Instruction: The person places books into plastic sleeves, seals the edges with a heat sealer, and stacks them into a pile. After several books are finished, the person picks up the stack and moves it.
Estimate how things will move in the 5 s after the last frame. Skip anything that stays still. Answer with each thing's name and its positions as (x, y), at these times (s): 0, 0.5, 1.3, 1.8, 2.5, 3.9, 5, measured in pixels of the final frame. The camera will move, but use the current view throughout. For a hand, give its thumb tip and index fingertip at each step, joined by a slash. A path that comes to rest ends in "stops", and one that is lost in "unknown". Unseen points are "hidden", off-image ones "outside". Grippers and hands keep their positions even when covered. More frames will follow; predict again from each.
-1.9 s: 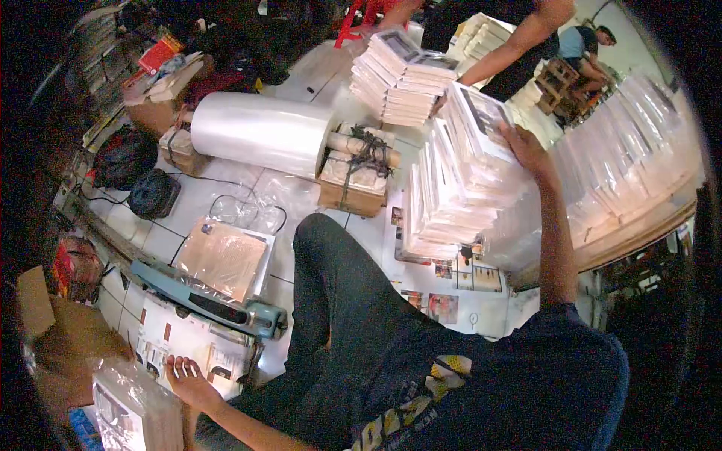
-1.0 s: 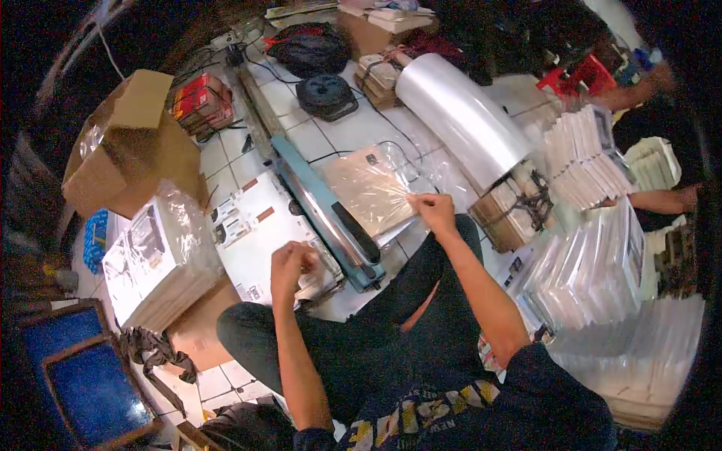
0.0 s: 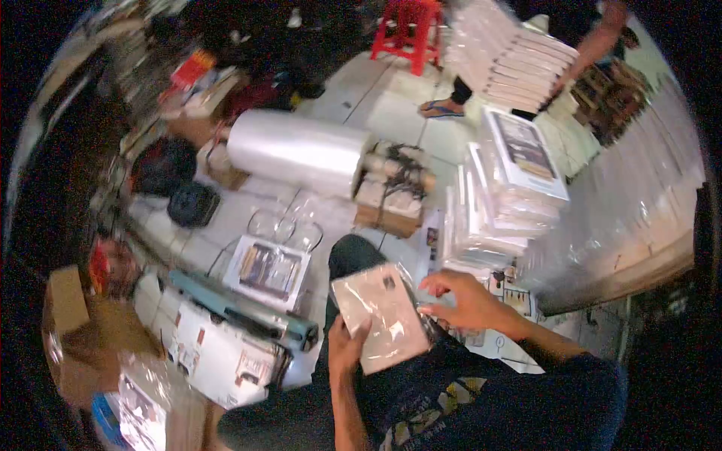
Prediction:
double stack of sleeved books: (508, 54) (508, 54) (517, 27) (447, 75) (312, 199) (100, 394) (110, 410)
left hand: (371, 319)/(362, 309) (412, 269)/(398, 226) outside (351, 90)/(310, 75) outside/(177, 446) outside outside
right hand: (425, 310)/(427, 298) (622, 136)/(603, 127) (590, 82)/(565, 66) (541, 150)/(514, 139) (495, 274)/(477, 274) (106, 360)/(103, 359) (92, 376)/(89, 369)

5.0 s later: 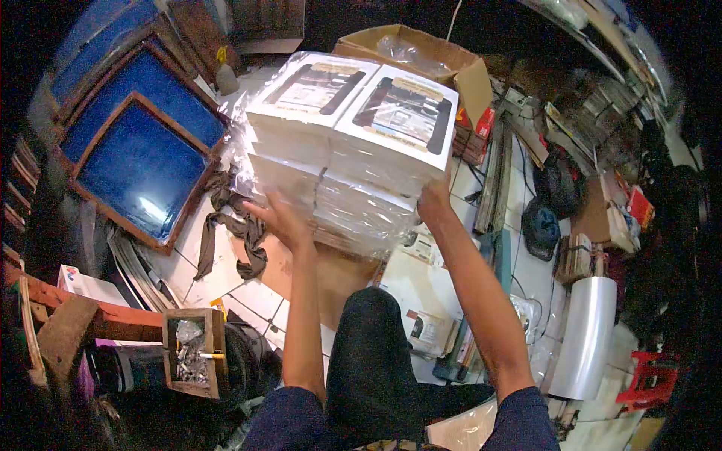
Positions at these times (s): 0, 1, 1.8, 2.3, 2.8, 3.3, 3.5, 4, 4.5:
peach-backed book in plastic sleeve: (463, 428) (463, 428) (475, 431) (477, 426) (449, 407) (454, 293) stops
double stack of sleeved books: (350, 130) (327, 122) stops
teal heat sealer: (479, 310) (479, 310) (479, 310) (479, 310) (479, 310) (479, 310) (479, 310) (494, 322) (495, 322)
left hand: (266, 184)/(246, 196) (458, 378)/(450, 377) (489, 417)/(491, 413) (483, 417)/(484, 407) (466, 404)/(461, 395) (458, 283)/(451, 281) (454, 284)/(446, 282) stops
right hand: (431, 139)/(425, 127) (564, 347)/(568, 335) (535, 448)/(530, 446) (542, 430)/(539, 426) (467, 450)/(463, 444) (486, 343)/(484, 340) (486, 342)/(484, 338) (505, 333)/(515, 320) (495, 339)/(506, 328)

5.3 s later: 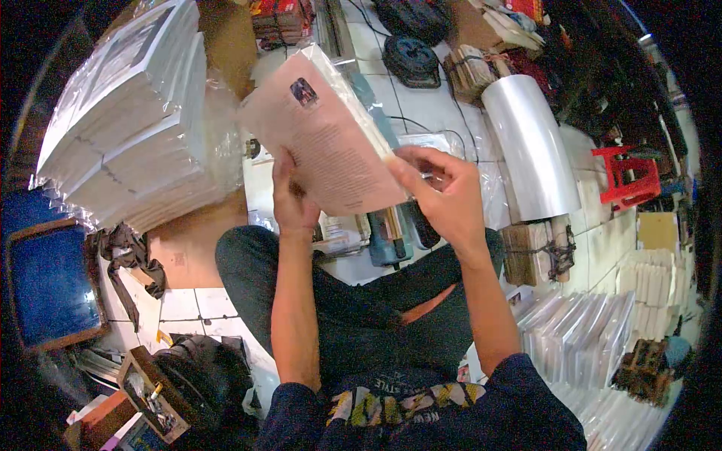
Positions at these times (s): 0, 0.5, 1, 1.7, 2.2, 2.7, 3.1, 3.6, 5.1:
peach-backed book in plastic sleeve: (322, 133) (339, 139) (341, 165) (342, 190) (346, 193) (348, 195) (350, 193) (347, 173) (352, 171)
left hand: (283, 154)/(291, 136) (300, 153)/(316, 137) (292, 162)/(323, 143) (305, 168)/(337, 151) (307, 171)/(335, 147) (305, 175)/(336, 149) (313, 171)/(341, 149) (315, 170)/(331, 149) (329, 171)/(325, 152)
right hand: (398, 165)/(404, 145) (433, 140)/(425, 142) (428, 164)/(417, 166) (533, 166)/(549, 137) (359, 187)/(364, 165) (370, 176)/(364, 169) (383, 163)/(363, 161) (399, 149)/(370, 150) (398, 158)/(395, 148)

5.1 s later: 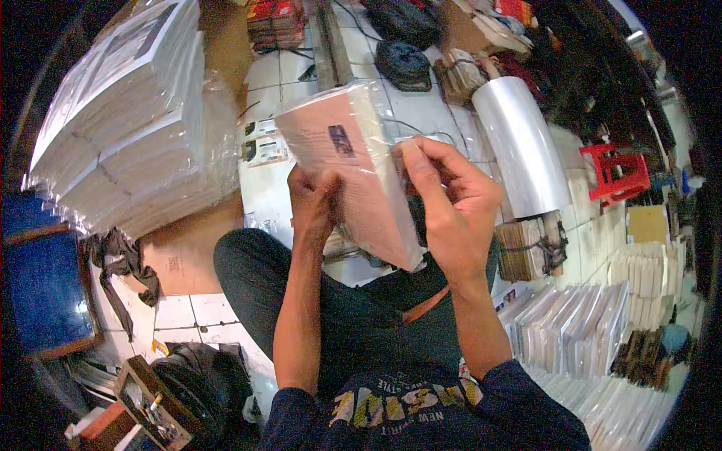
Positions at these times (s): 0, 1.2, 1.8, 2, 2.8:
peach-backed book in plastic sleeve: (352, 171) (652, 277) (625, 331) (622, 336) (622, 336)
left hand: (332, 170)/(326, 152) (318, 158)/(320, 145) unknown
right hand: (410, 153)/(404, 145) (654, 335)/(672, 329) (625, 348)/(644, 346) (634, 346)/(648, 334) unknown

